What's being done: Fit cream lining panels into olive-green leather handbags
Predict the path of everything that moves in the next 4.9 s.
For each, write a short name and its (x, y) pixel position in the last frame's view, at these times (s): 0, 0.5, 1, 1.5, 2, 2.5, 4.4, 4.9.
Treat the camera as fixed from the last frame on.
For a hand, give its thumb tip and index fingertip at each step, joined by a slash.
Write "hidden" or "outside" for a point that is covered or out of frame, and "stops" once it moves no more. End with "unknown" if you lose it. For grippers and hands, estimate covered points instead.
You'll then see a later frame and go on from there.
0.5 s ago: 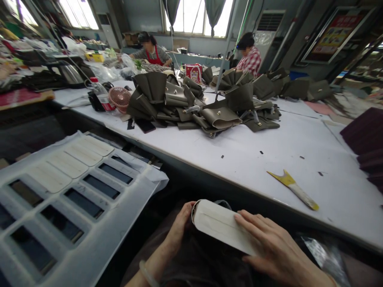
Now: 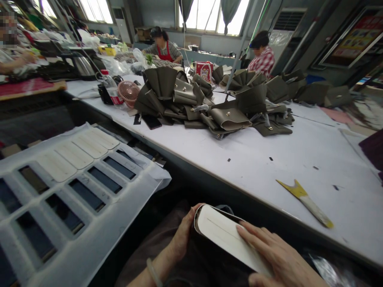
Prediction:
cream lining panel with olive divider: (233, 238) (239, 236) (237, 237) (237, 237) (237, 235) (239, 234) (242, 239) (239, 240)
left hand: (194, 207)/(208, 207) (194, 206)/(207, 206) (193, 206)/(205, 204) (194, 204)/(206, 203) (194, 205)/(206, 204) (208, 222)/(211, 206) (203, 212)/(201, 192) (197, 216)/(208, 221)
right hand: (252, 278)/(240, 230) (242, 240)/(234, 223) (237, 239)/(230, 233) (220, 235)/(208, 221) (218, 229)/(209, 219) (222, 228)/(214, 214) (225, 234)/(213, 223) (218, 236)/(204, 225)

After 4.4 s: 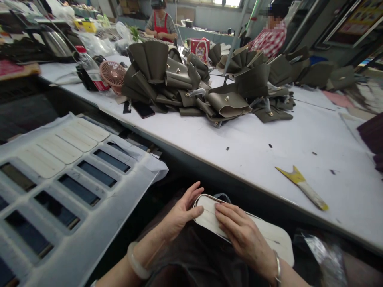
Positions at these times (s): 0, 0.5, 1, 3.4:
cream lining panel with olive divider: (242, 229) (239, 230) (228, 221) (248, 234)
olive-green leather handbag: (221, 241) (213, 238) (210, 235) (211, 239)
left hand: (202, 205)/(199, 183) (196, 206)/(207, 210) (202, 218)/(207, 206) (203, 202)/(209, 200)
right hand: (225, 224)/(213, 214) (218, 226)/(203, 217) (207, 221)/(197, 208) (211, 222)/(204, 206)

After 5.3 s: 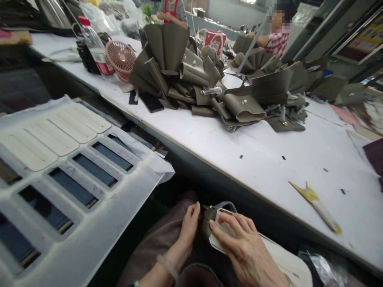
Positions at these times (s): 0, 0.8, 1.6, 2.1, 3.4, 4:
cream lining panel with olive divider: (257, 251) (281, 264) (274, 263) (275, 261) (272, 262) (259, 256)
olive-green leather handbag: (218, 249) (247, 272) outside outside outside outside
left hand: (202, 202)/(206, 204) (217, 219)/(219, 209) outside outside outside (316, 271)/(319, 281)
right hand: (227, 237)/(208, 223) (253, 252)/(248, 234) (283, 253)/(270, 246) (290, 250)/(270, 245) (322, 282)/(290, 265) outside/(305, 278)

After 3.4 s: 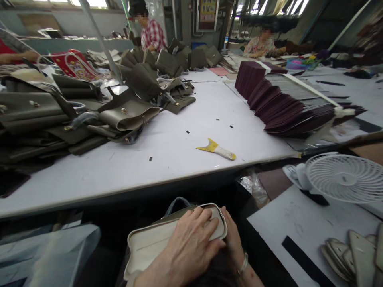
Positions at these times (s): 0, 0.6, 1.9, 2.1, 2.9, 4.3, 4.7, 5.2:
olive-green leather handbag: (206, 263) (192, 263) (192, 262) (191, 264) (181, 262) (171, 218) (170, 223) (178, 220)
left hand: (223, 242)/(221, 229) (213, 210)/(221, 213) (211, 209)/(221, 214) (211, 210)/(220, 213) (189, 213)/(209, 204) (133, 240)/(138, 218) (165, 229)/(173, 212) (167, 229)/(176, 218)
right hand: (225, 210)/(213, 214) (220, 224)/(216, 218) (219, 214)/(223, 230) (217, 211)/(216, 216) (201, 213)/(203, 221) (206, 215)/(202, 202) (180, 218)/(178, 218) (179, 202)/(181, 206)

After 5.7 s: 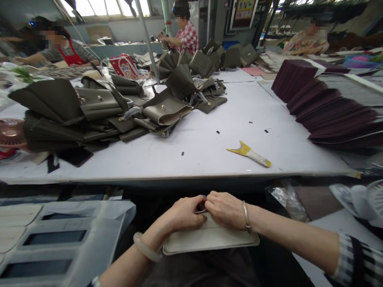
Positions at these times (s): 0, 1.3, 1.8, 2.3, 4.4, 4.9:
cream lining panel with olive divider: (211, 235) (214, 227) (213, 227) (214, 232) (200, 239) (195, 241)
olive-green leather handbag: (206, 217) (202, 207) (198, 208) (198, 213) (176, 247) (169, 249)
left hand: (201, 218)/(207, 209) (228, 211)/(243, 207) (228, 221)/(238, 209) (235, 224)/(240, 211) (172, 220)/(178, 222) unknown

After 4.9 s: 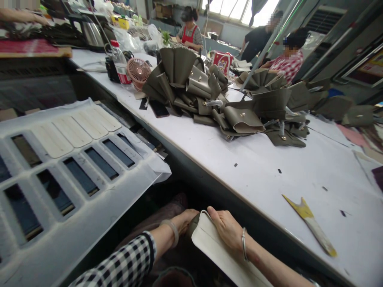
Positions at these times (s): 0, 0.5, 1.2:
cream lining panel with olive divider: (226, 255) (226, 253) (238, 264)
olive-green leather handbag: (196, 238) (195, 234) (234, 237)
right hand: (209, 206)/(213, 233) (209, 213)/(199, 211) (253, 250)/(237, 235)

